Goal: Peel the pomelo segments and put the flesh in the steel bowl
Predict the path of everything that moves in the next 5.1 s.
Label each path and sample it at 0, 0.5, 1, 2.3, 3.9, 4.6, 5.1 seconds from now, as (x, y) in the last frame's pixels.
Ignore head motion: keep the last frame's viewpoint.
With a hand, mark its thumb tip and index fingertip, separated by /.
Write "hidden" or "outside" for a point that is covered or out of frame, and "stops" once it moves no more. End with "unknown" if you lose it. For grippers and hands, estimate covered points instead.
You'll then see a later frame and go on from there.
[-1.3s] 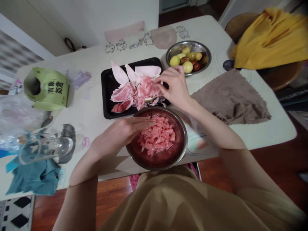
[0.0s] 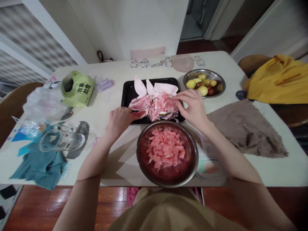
pink pomelo segment with white membrane: (137, 115) (140, 115) (142, 102) (145, 89) (153, 91) stops
left hand: (139, 116)/(131, 115) (141, 115)/(133, 114) (145, 103)/(136, 106) (148, 92)/(133, 98) (154, 93)/(146, 96) (155, 93)/(146, 97) (153, 94)/(144, 97)
right hand: (178, 101)/(171, 102) (178, 101)/(171, 102) (171, 105)/(166, 104) (170, 128)/(167, 128) (162, 109)/(160, 110) (159, 113)/(159, 118) (166, 118)/(166, 121)

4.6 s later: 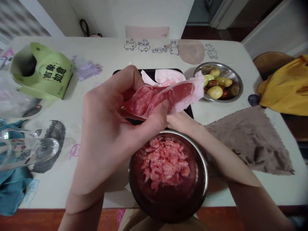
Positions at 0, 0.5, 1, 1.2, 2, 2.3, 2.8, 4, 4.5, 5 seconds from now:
pink pomelo segment with white membrane: (161, 98) (160, 99) (162, 98) (162, 98) (163, 101) (171, 105) (184, 120) (178, 91) (185, 86) (178, 89)
left hand: (167, 104)/(149, 113) (162, 104)/(146, 113) (164, 105)/(147, 114) (165, 104)/(148, 114) (169, 105)/(142, 115) (185, 114)/(156, 118) (202, 144)/(208, 90) (176, 109)/(180, 77) (174, 99)/(180, 74) unknown
right hand: (160, 118)/(159, 123) (171, 131)/(171, 135) (163, 120)/(157, 125) (162, 121)/(156, 125) (178, 149)/(173, 153) (188, 143)/(179, 140) (203, 124)/(202, 121) (191, 105)/(182, 99) (188, 103)/(185, 101) (180, 102)/(179, 103)

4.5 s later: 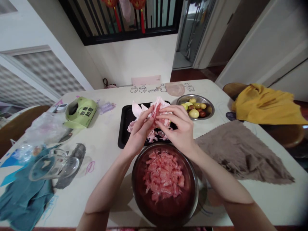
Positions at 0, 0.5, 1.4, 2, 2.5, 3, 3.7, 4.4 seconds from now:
pink pomelo segment with white membrane: (157, 112) (156, 114) (154, 115) (150, 114) (153, 114) (156, 120) (150, 114) (153, 122)
right hand: (159, 119)/(156, 118) (158, 120)/(157, 120) (161, 122)/(159, 124) (165, 121)/(160, 122) (162, 116)/(157, 116) (161, 118)/(158, 121) (167, 127)/(162, 130) (161, 118)/(157, 115)

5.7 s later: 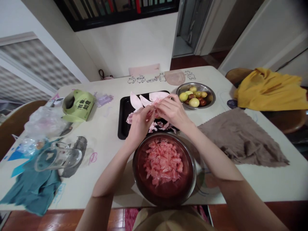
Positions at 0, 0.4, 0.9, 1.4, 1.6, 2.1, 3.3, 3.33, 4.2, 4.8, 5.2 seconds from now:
pink pomelo segment with white membrane: (153, 113) (153, 112) (154, 112) (151, 113) (153, 113) (155, 111) (159, 125) (159, 124) (150, 120) (151, 117) (141, 107)
strip of white pomelo pith: hidden hidden hidden hidden hidden hidden (166, 121) (166, 120) (164, 118) (166, 115) (165, 102)
left hand: (154, 114)/(157, 110) (155, 112)/(157, 110) (156, 111)/(158, 107) (160, 114)/(155, 102) (160, 112)/(162, 101) (158, 111)/(160, 102) (155, 124)/(162, 118) (155, 124)/(161, 117) (155, 125)/(157, 124) (150, 124)/(151, 121) (143, 109)/(133, 103)
right hand: (156, 109)/(154, 110) (158, 107)/(155, 110) (162, 103)/(159, 103) (161, 110)/(154, 107) (161, 111)/(157, 107) (160, 106)/(160, 99) (167, 115)/(161, 118) (166, 116)/(161, 117) (166, 123)/(164, 114) (173, 110)/(161, 103) (173, 102)/(162, 98)

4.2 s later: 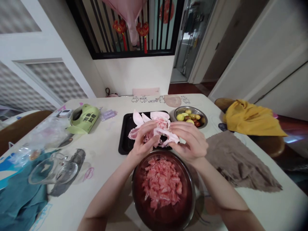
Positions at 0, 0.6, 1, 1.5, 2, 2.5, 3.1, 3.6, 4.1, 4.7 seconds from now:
pink pomelo segment with white membrane: (155, 135) (156, 133) (146, 124) (144, 121) (153, 122) (151, 119) (153, 122) (149, 120) stops
strip of white pomelo pith: (167, 135) (167, 132) (166, 122) hidden hidden hidden hidden hidden hidden hidden
left hand: (158, 140)/(161, 139) (154, 139)/(156, 137) (148, 126)/(142, 121) (150, 121)/(143, 121) (156, 126)/(153, 116) (152, 124)/(147, 116) (155, 127)/(151, 122) (151, 124)/(147, 120) (153, 126)/(150, 122) (152, 124)/(147, 120)
right hand: (168, 139)/(168, 132) (173, 129)/(164, 123) (173, 122)/(163, 118) (162, 124)/(158, 119) (161, 127)/(160, 119) (162, 128)/(160, 126) (164, 125)/(163, 125) (160, 125)/(160, 127) stops

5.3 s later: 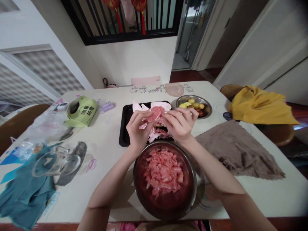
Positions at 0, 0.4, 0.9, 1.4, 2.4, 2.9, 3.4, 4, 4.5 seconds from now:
pink pomelo segment with white membrane: (154, 114) (154, 115) (144, 110) (152, 112) (151, 118) stops
left hand: (157, 120)/(153, 116) (156, 119)/(152, 114) (146, 112)/(141, 109) (153, 116)/(148, 113) (161, 122)/(148, 112) (159, 118)/(153, 112) (156, 116)/(153, 110) (158, 119)/(157, 109) (156, 118)/(154, 111)
right hand: (163, 116)/(161, 116) (163, 116)/(163, 117) (163, 117)/(161, 120) (157, 117)/(158, 117) (160, 118)/(157, 119) (161, 115)/(160, 115) (161, 118)/(156, 118) (163, 114)/(160, 115) (160, 116)/(154, 113)

